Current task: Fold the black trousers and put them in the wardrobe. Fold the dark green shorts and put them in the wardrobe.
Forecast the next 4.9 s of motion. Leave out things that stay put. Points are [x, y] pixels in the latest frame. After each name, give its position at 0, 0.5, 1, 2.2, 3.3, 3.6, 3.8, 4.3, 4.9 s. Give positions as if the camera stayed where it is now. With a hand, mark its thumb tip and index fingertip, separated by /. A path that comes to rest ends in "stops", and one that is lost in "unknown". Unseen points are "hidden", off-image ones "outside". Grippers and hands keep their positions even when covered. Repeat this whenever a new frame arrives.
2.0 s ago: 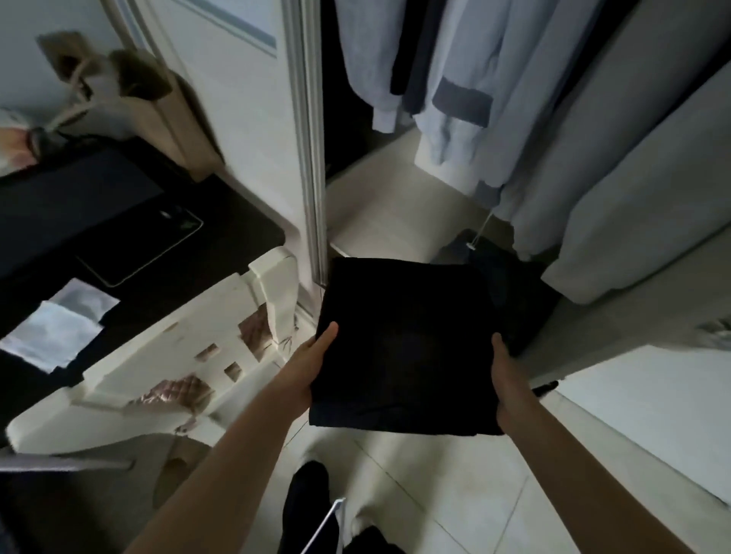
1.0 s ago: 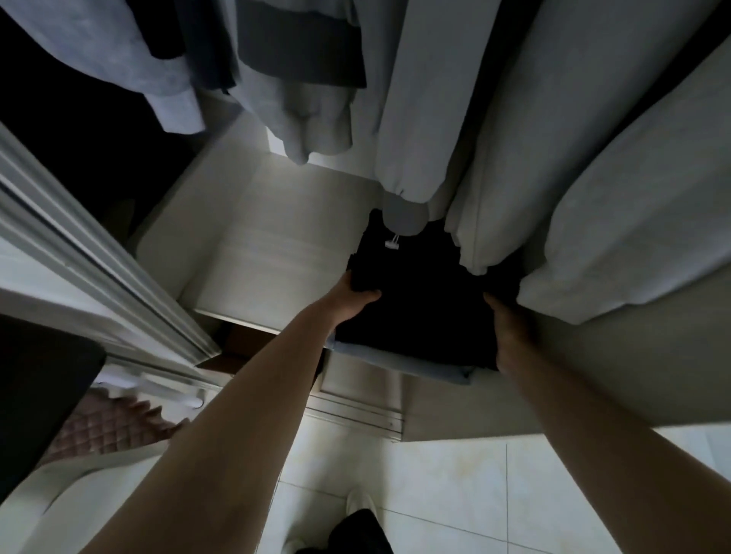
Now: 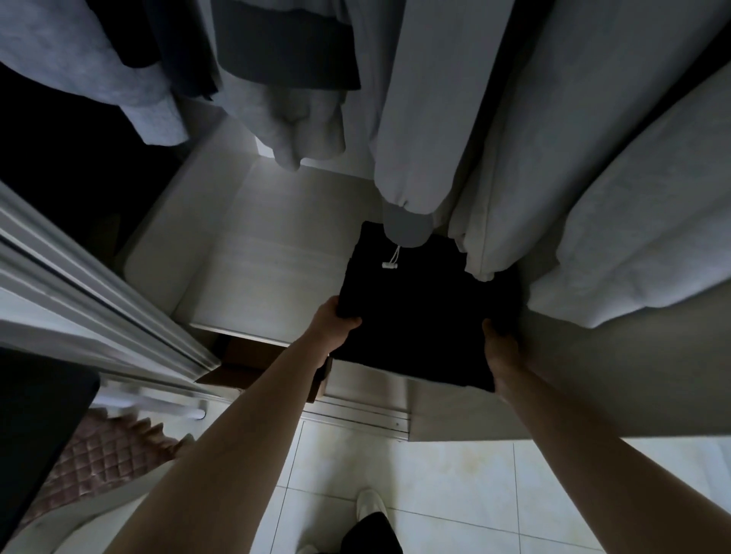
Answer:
left hand: [359, 321]/[351, 303] [331, 381]/[324, 351] outside unknown
right hand: [485, 319]/[494, 322] [466, 380]/[474, 391] [308, 519]/[299, 481] unknown

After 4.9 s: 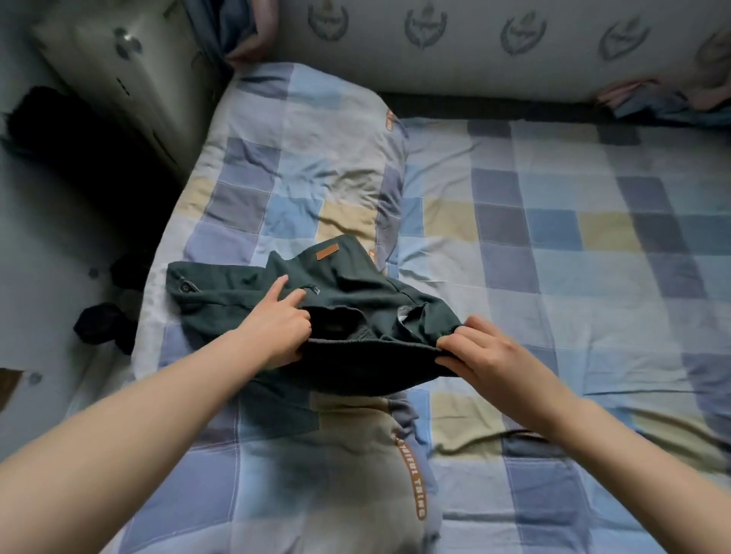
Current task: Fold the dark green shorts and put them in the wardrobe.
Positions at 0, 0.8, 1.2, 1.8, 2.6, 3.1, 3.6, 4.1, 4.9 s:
dark green shorts: [320, 320] outside outside outside outside outside outside outside [559, 397]
left hand: [296, 344]/[294, 336] outside outside outside outside outside [580, 404]/[585, 406] [539, 464]/[527, 458] [537, 422]/[522, 386]
right hand: [440, 356]/[447, 353] outside unknown

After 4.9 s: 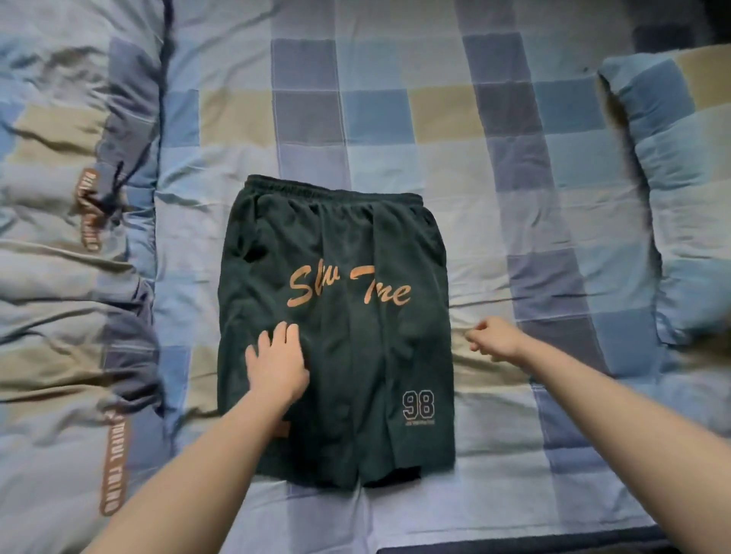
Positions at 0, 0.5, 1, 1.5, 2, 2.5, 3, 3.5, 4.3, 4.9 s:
dark green shorts: [337, 331] [335, 330] [347, 361] [347, 361] [352, 354] [334, 367] [293, 365] [298, 359] [312, 421] [312, 410]
left hand: [300, 366]/[290, 325] [228, 430]/[233, 427] [216, 489]/[210, 443] [477, 416]/[478, 383] [465, 402]/[467, 403] [384, 433]/[399, 389] [180, 443]/[193, 431] [196, 440]/[189, 421] [236, 532]/[226, 526] outside/[234, 546]
right hand: [469, 339]/[477, 350] [433, 419]/[450, 427] [520, 496]/[532, 510] [456, 299]/[466, 314] [469, 238]/[459, 236] [431, 199]/[437, 203] [262, 238]/[261, 226] [359, 374]/[366, 392] [401, 537]/[407, 547] [355, 481]/[365, 484]

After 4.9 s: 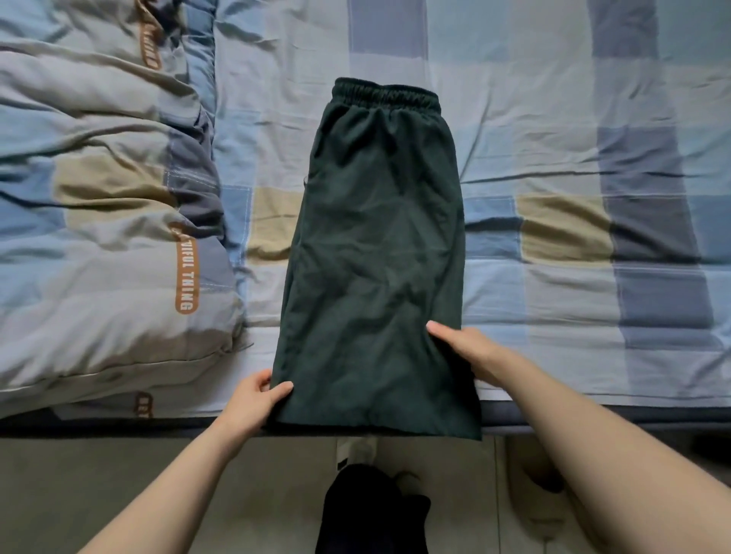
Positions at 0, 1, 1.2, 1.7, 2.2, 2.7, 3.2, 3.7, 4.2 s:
dark green shorts: [377, 263] [373, 262] [373, 261] [376, 260] [376, 269] [387, 212] [382, 208] [388, 226] [396, 282]
left hand: [289, 387]/[294, 380] [302, 306]/[307, 303] [303, 307]/[312, 303] [302, 321]/[311, 322] [288, 394]/[291, 385] [272, 214]/[280, 217] [304, 269]/[296, 262] [299, 293]/[303, 287] [273, 319]/[272, 318]
right hand: [423, 328]/[427, 341] [407, 251]/[441, 252] [431, 257]/[445, 263] [434, 263]/[421, 266] [444, 391]/[445, 388] [516, 244]/[507, 247] [444, 278]/[454, 280] [475, 321]/[468, 313] [548, 328]/[565, 357]

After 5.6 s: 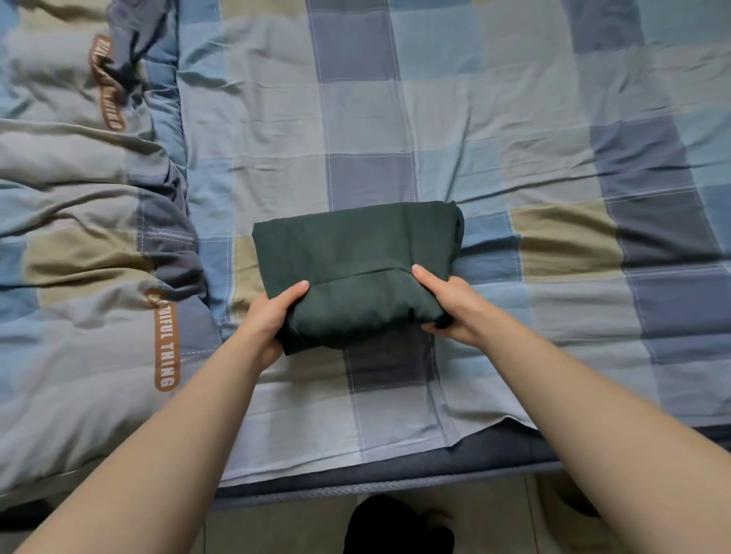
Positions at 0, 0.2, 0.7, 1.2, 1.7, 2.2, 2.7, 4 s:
dark green shorts: [358, 274] [370, 291] outside hidden hidden hidden hidden hidden
left hand: [311, 283]/[308, 282] [318, 307]/[316, 292] outside/[583, 525] unknown
right hand: [409, 265]/[409, 280] [436, 286]/[430, 285] outside unknown

